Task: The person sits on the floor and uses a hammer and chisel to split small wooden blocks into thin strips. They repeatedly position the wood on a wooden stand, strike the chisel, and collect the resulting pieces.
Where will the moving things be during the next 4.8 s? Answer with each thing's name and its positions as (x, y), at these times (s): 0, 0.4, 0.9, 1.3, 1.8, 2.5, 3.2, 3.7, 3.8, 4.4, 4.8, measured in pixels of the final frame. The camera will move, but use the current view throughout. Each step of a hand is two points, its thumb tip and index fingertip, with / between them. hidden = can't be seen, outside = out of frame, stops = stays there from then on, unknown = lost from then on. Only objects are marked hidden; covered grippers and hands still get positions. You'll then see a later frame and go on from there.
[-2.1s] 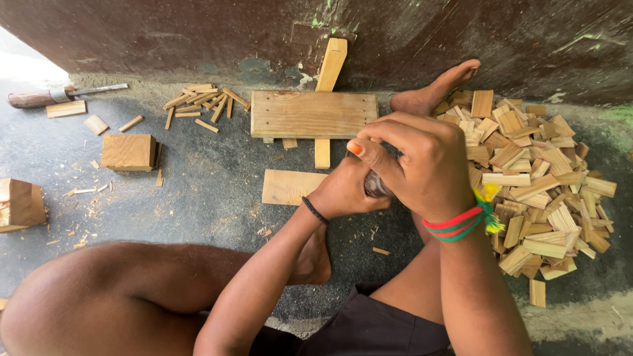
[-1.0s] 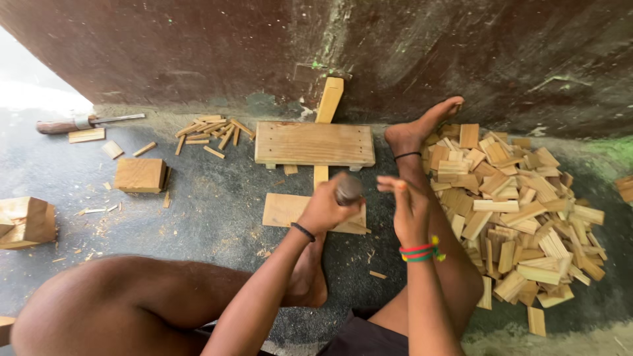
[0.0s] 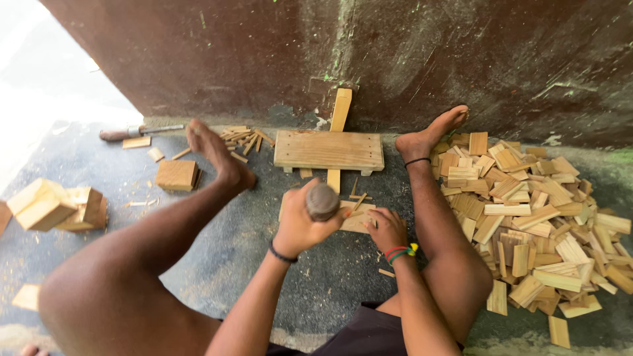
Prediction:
chisel with round wooden handle: (321, 202) (293, 226) (268, 232) (273, 232) (258, 233) (261, 231) (261, 229) (257, 224) (260, 223) (269, 227) (266, 227)
thin wooden strip: (363, 222) (363, 222) (363, 222) (363, 222) (363, 222) (371, 226) (346, 224) (236, 135) stops
thin wooden strip: hidden hidden hidden hidden hidden (374, 220) (339, 214) (296, 203) (309, 205) (282, 160) hidden
left hand: (346, 213)/(328, 208) (314, 229)/(301, 226) (292, 232)/(279, 232) (294, 235)/(281, 234) (283, 233)/(270, 231) (286, 233)/(273, 232) (284, 232)/(271, 233) (279, 227)/(264, 228) (281, 227)/(268, 227) (289, 234)/(272, 233) (288, 234)/(277, 233)
right hand: (367, 225)/(370, 214) (357, 224)/(355, 219) (375, 213)/(369, 202) (370, 212)/(368, 207) (379, 215)/(385, 216) (377, 230)/(384, 227) (343, 223)/(354, 220) (306, 168)/(313, 167) (318, 203)/(322, 194) (298, 167)/(309, 161) (394, 194)/(393, 192)

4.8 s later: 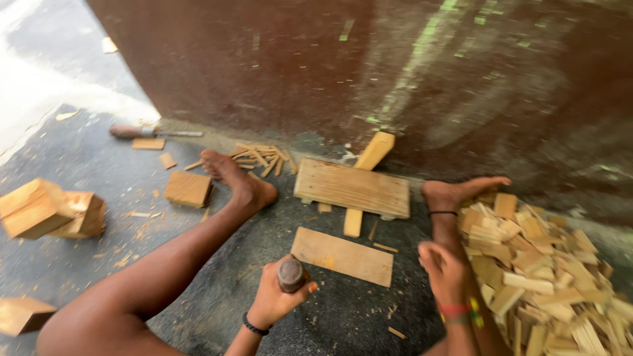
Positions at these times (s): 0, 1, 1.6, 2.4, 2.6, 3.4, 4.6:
chisel with round wooden handle: (291, 274) (389, 279) (372, 280) (365, 285) (367, 292) (358, 277) (360, 269)
small flat wooden block: hidden hidden hidden (547, 311) (473, 277) (356, 265) (355, 260)
left hand: (314, 287)/(301, 283) (416, 306)/(405, 293) (405, 292)/(391, 273) (400, 313)/(384, 289) (394, 317)/(380, 288) (390, 290)/(374, 277) (386, 282)/(372, 270)
right hand: (424, 252)/(422, 247) outside (539, 340)/(537, 352) (540, 313)/(540, 308) (470, 286)/(471, 274) (354, 263)/(356, 254) (354, 262)/(355, 253)

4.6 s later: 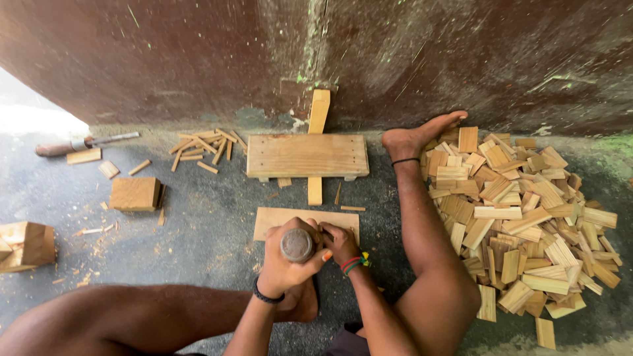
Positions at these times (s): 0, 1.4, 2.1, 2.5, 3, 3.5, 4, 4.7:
chisel with round wooden handle: (298, 245) (367, 208) (358, 206) (354, 206) (356, 206) (375, 219) (353, 225) (361, 225)
left hand: (328, 253)/(312, 243) (375, 226)/(367, 208) (374, 228)/(377, 199) (363, 223)/(360, 203) (371, 224)/(363, 210) (379, 238)/(378, 218) (363, 246)/(366, 224) (364, 242)/(359, 227)
right hand: (321, 233)/(321, 224) (403, 209)/(402, 205) (310, 181)/(340, 187) (359, 190)/(359, 191) (400, 199)/(386, 189) (403, 211)/(386, 179) (316, 191)/(328, 191) (399, 184)/(382, 181)

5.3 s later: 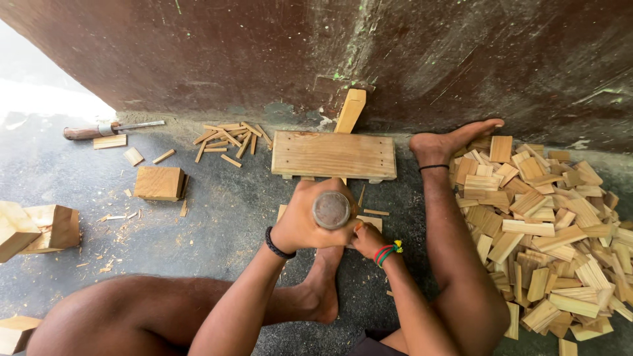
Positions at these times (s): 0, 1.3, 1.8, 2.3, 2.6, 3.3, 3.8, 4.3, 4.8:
chisel with round wooden handle: (331, 210) (347, 218) (362, 226) (364, 222) (370, 203) (400, 212) (387, 210) (375, 209) (384, 215)
left hand: (356, 228)/(345, 214) (359, 235)/(350, 213) (369, 244)/(363, 217) (387, 239)/(376, 220) (387, 221)/(374, 206) (395, 236)/(400, 210) (400, 251)/(408, 228) (389, 237)/(384, 218) (390, 239)/(388, 218)
right hand: (349, 237)/(353, 235) (462, 104)/(485, 134) (471, 103)/(484, 129) (408, 164)/(423, 163) (375, 219)/(379, 217) (473, 172)/(463, 179) (340, 184)/(360, 192) (440, 198)/(423, 197) (434, 197)/(431, 193)

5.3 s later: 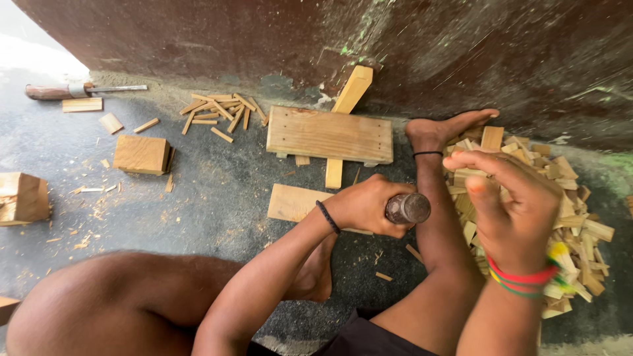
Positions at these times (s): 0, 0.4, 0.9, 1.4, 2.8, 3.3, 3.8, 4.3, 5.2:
chisel with round wooden handle: (407, 209) (380, 217) (375, 216) hidden (306, 156) (319, 167) (327, 164) (344, 174) (363, 192)
left hand: (404, 229)/(414, 207) (393, 235)/(403, 209) (389, 236)/(399, 210) (380, 242)/(391, 218) (336, 171)/(330, 168) (341, 178)/(334, 169) (348, 174)/(338, 168) (361, 187)/(349, 176) (384, 213)/(376, 201)
right hand: (474, 178)/(463, 160) (365, 164)/(376, 188) (361, 154)/(359, 171) (339, 163)/(361, 191) (346, 234)/(346, 229) (335, 220)/(334, 217) (332, 215)/(329, 212) (332, 217)/(329, 214) (366, 213)/(366, 213)

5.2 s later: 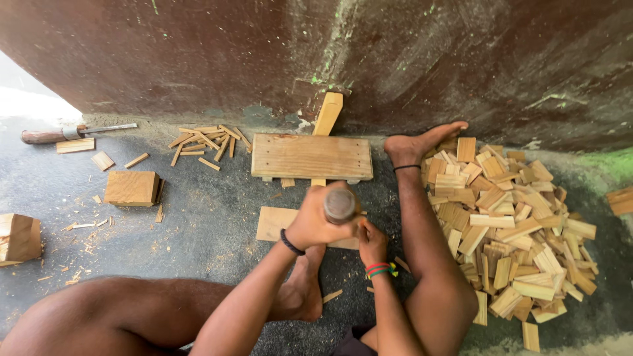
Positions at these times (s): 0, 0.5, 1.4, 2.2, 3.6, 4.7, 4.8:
chisel with round wooden handle: (339, 205) (379, 219) (364, 221) hidden (384, 219) (231, 208) (204, 215)
small flat wooden block: hidden hidden hidden hidden hidden (279, 150) (220, 127)
left hand: (361, 223)/(352, 212) (381, 238)/(379, 216) (372, 242)/(377, 216) (369, 243)/(375, 221) (398, 236)/(395, 232) (265, 206)/(248, 205) (243, 205)/(228, 204)
right hand: (361, 224)/(360, 224) (378, 222)/(381, 222) (349, 183)/(340, 185) (326, 171)/(338, 198) (452, 205)/(427, 196) (298, 154)/(315, 153) (335, 114)/(335, 102)

